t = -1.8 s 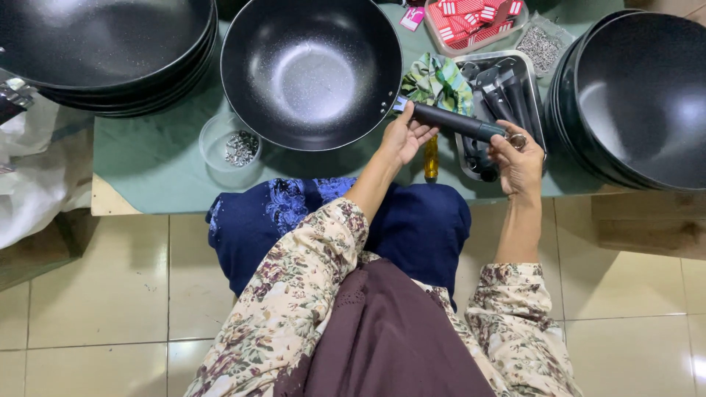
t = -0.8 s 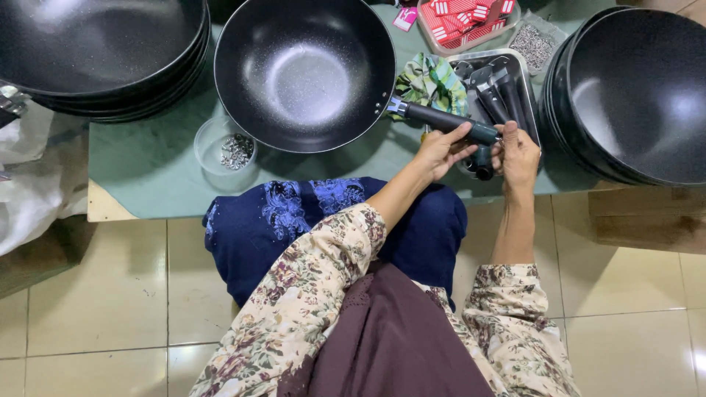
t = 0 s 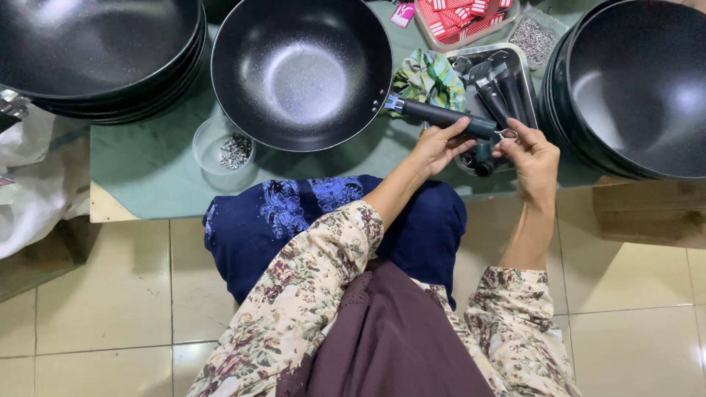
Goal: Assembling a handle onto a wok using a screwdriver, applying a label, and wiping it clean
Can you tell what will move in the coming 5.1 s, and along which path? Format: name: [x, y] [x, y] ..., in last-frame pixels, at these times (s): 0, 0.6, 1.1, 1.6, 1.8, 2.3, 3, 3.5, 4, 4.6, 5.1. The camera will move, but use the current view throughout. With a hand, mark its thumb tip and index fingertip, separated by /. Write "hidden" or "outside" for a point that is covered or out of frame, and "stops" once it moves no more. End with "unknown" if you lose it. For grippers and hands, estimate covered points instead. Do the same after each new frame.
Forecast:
right hand: [504, 137]/[510, 122] [510, 124]/[503, 128] [508, 125]/[502, 130] [501, 131]/[505, 118] [500, 138]/[501, 128] [501, 128]/[502, 125] [496, 125]/[499, 121] [498, 135]/[499, 126] [504, 124]/[499, 125] [498, 123]/[499, 121] [498, 130]/[495, 127]

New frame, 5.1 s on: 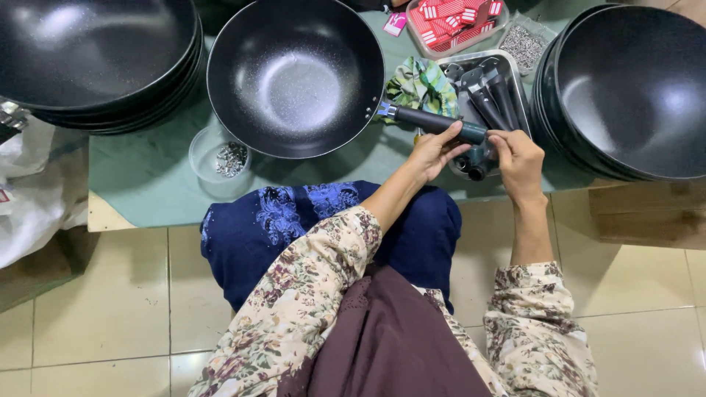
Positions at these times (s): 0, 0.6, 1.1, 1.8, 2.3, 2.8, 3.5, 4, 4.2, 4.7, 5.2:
right hand: [490, 135]/[487, 132] [488, 140]/[491, 130] [492, 132]/[489, 139] [489, 142]/[495, 124] [494, 124]/[492, 141] [486, 144]/[493, 124] [491, 127]/[495, 116] [485, 141]/[489, 126] [489, 131]/[489, 142] [482, 145]/[490, 124] [491, 128]/[489, 141]

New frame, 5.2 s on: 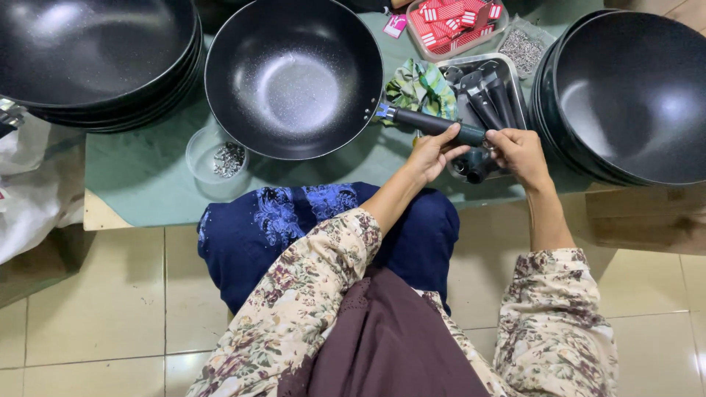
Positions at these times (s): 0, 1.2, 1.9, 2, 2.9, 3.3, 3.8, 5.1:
right hand: [490, 131]/[488, 144] [489, 133]/[491, 128] [491, 128]/[491, 145] [489, 126]/[488, 141] [484, 139]/[485, 132] [485, 131]/[486, 144] [480, 144]/[484, 124] [484, 126]/[482, 142]

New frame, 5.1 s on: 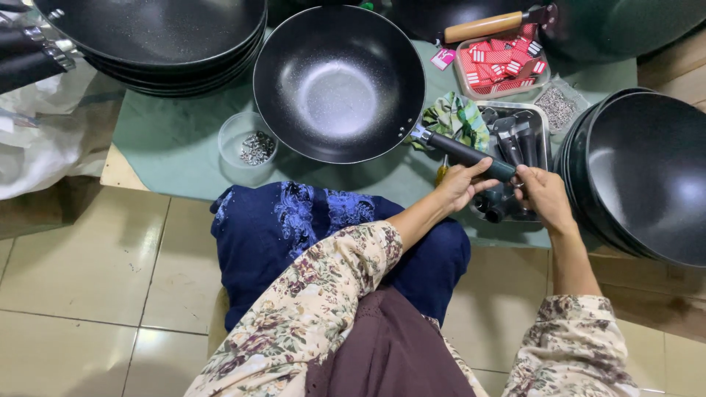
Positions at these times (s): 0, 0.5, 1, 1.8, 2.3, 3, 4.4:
left hand: [491, 158]/[486, 161] [491, 160]/[487, 162] [491, 161]/[489, 164] [489, 158]/[487, 163] [484, 159]/[491, 165] [488, 86]/[494, 84] [499, 83]/[495, 84]
right hand: [516, 167]/[510, 183] [511, 187]/[520, 167] [516, 177]/[514, 174] [520, 175]/[518, 190] [519, 152]/[517, 153] [525, 90]/[521, 86] [539, 110]/[545, 119]

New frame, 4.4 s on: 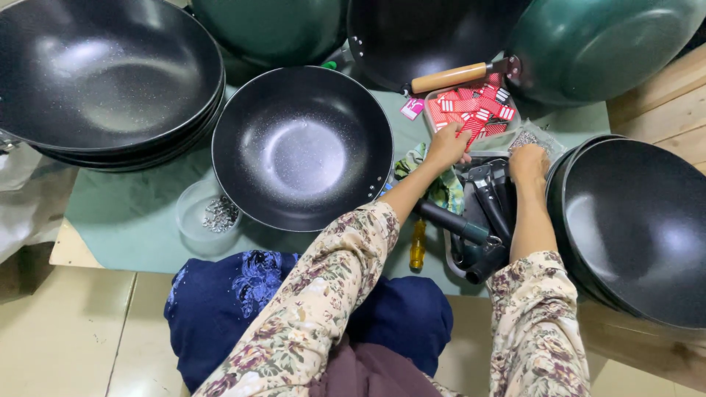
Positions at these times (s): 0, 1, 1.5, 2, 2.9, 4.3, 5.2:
red and white label tag: [472, 128] [457, 136] [347, 177] [346, 192] [352, 201] [351, 157] [347, 156]
small metal ball chain: hidden [497, 135] [412, 176] [374, 184] [365, 188] [352, 144] [351, 143]
left hand: [470, 132]/[467, 131] [458, 135]/[456, 136] [374, 195]/[379, 179] [358, 189]/[376, 174] [365, 200]/[369, 197] [348, 147]/[349, 137] [349, 148]/[352, 137]
right hand: [515, 149]/[522, 157] [506, 132]/[516, 114] [420, 167]/[420, 147] [386, 181]/[382, 164] [365, 189]/[374, 161] [357, 148]/[354, 143] [353, 145]/[356, 143]

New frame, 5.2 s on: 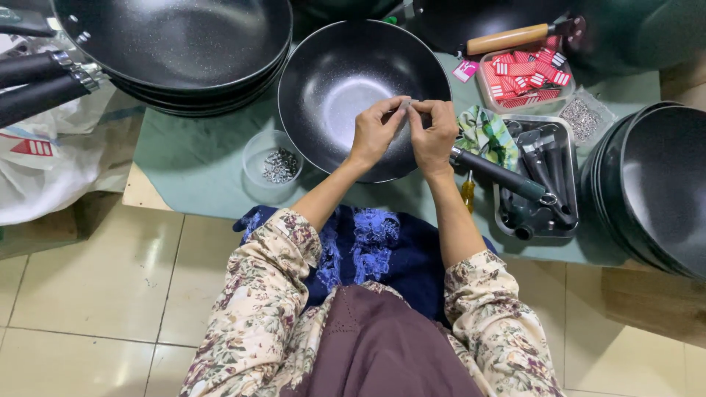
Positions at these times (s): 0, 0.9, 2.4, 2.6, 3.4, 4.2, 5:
metal hanging ring screw: [549, 200] [549, 200] [549, 200] [549, 200] [549, 200] [547, 188] [548, 182]
red and white label tag: [402, 118] [405, 135] [398, 160] [412, 158] [498, 193] [534, 204] [536, 197]
small metal ball chain: [407, 104] [413, 112] [413, 144] [422, 144] [512, 187] [540, 202] [542, 193]
left hand: [404, 110]/[408, 98] [409, 114]/[412, 106] [412, 135]/[410, 134] [421, 136]/[419, 136] [498, 178]/[497, 178] [532, 207]/[526, 204] [535, 204]/[531, 201]
right hand: [410, 106]/[414, 104] [414, 118]/[418, 113] [418, 147]/[416, 141] [427, 148]/[425, 142] [516, 194]/[520, 188] [549, 194]/[573, 186] [549, 186]/[569, 178]

